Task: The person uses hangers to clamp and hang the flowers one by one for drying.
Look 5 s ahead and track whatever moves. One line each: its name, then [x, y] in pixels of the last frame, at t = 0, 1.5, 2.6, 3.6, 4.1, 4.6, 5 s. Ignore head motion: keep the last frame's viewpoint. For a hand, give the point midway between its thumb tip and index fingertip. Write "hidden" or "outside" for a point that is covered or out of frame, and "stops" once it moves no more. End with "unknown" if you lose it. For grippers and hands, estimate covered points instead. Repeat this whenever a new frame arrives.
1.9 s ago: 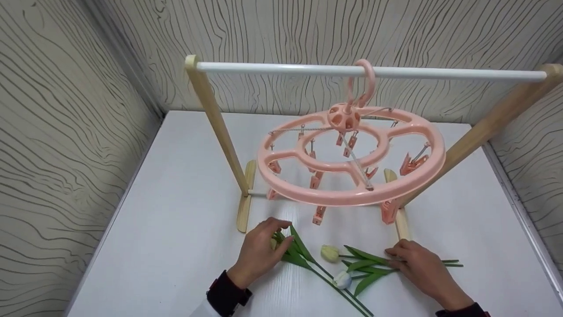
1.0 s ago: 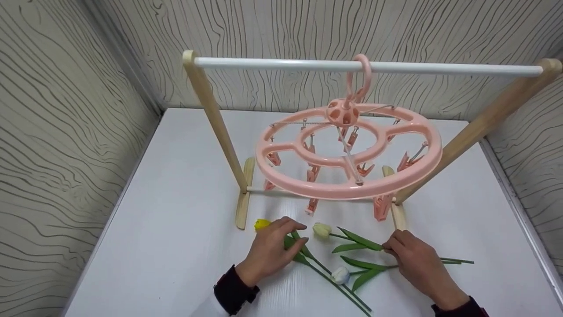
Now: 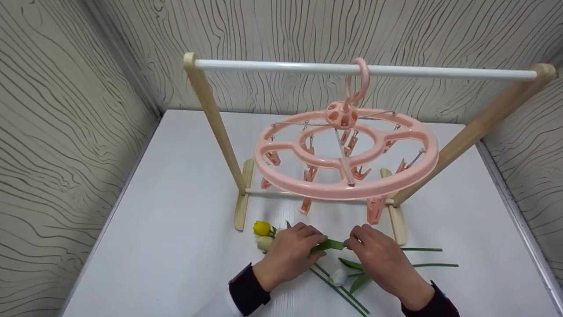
cream tulip: [347, 246] [320, 249] [270, 229] [278, 222] [287, 219] [291, 217] [293, 216]
left hand: [334, 255] [315, 256] [275, 242] [286, 235] [293, 231] [300, 230] [302, 232]
right hand: [354, 254] [346, 276] [306, 212] stops

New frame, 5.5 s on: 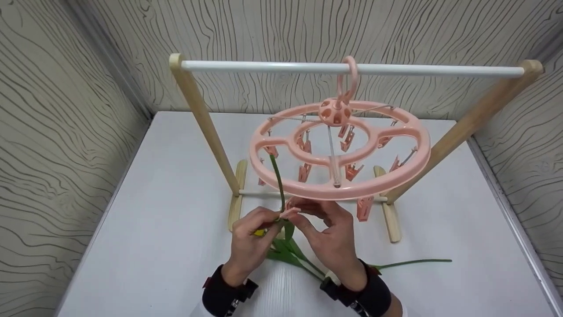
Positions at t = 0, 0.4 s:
cream tulip: [282, 213] [267, 206]
left hand: [291, 228] [279, 220]
right hand: [300, 214] [310, 240]

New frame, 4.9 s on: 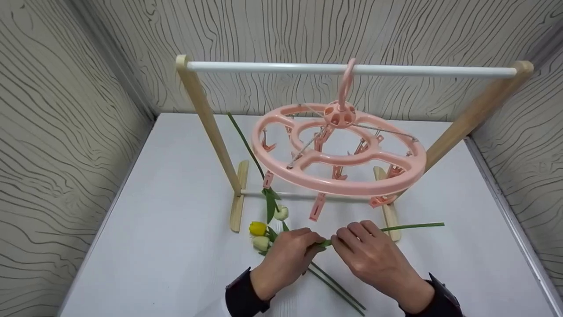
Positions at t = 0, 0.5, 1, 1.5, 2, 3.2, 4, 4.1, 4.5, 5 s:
blue and white tulip: [333, 241] [320, 237] [316, 238] [301, 231] [298, 226] [305, 220] [303, 216] [301, 215] [296, 212] [288, 207]
left hand: [332, 254] [323, 250] [318, 251] [308, 244] [305, 240] [314, 233] [313, 231] [311, 230] [306, 228] [298, 222]
right hand: [343, 247] [349, 260] [351, 231] [335, 207] [327, 204] [325, 208] [319, 213] [317, 214] [318, 226] [317, 250]

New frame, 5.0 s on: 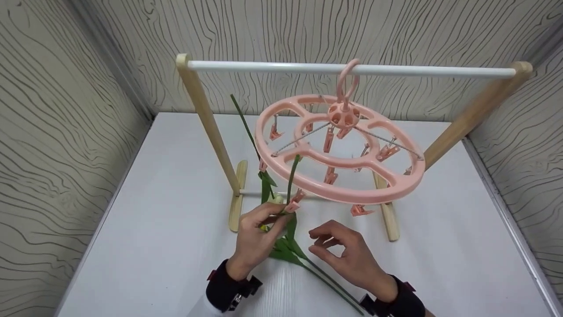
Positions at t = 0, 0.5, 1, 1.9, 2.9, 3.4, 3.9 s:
blue and white tulip: [288, 207] [279, 201] [273, 196] stops
yellow tulip: [304, 256] [304, 256] [304, 256] [307, 255] [330, 239] [338, 234] [345, 229]
left hand: [298, 222] [290, 214] [283, 210] [282, 206] [284, 209] stops
right hand: [317, 250] [325, 261] [331, 277] [337, 282] [363, 258] [372, 253] [381, 245]

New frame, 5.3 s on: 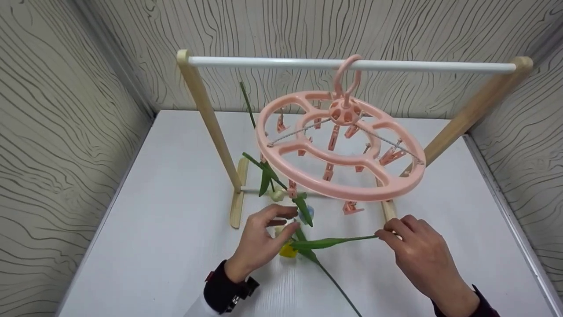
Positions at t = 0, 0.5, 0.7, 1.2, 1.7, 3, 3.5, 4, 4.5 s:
yellow tulip: [343, 240] [337, 243] [334, 245] [331, 245] [327, 242] [327, 230] [327, 231] [325, 230] [318, 229]
left hand: [306, 226] [326, 254] [327, 258] [327, 260] [323, 256] [322, 251] [320, 251] [320, 248] [320, 246]
right hand: [391, 242] [381, 237] [378, 241] [371, 240] [368, 243] [389, 188] [382, 185] [375, 188] [366, 199]

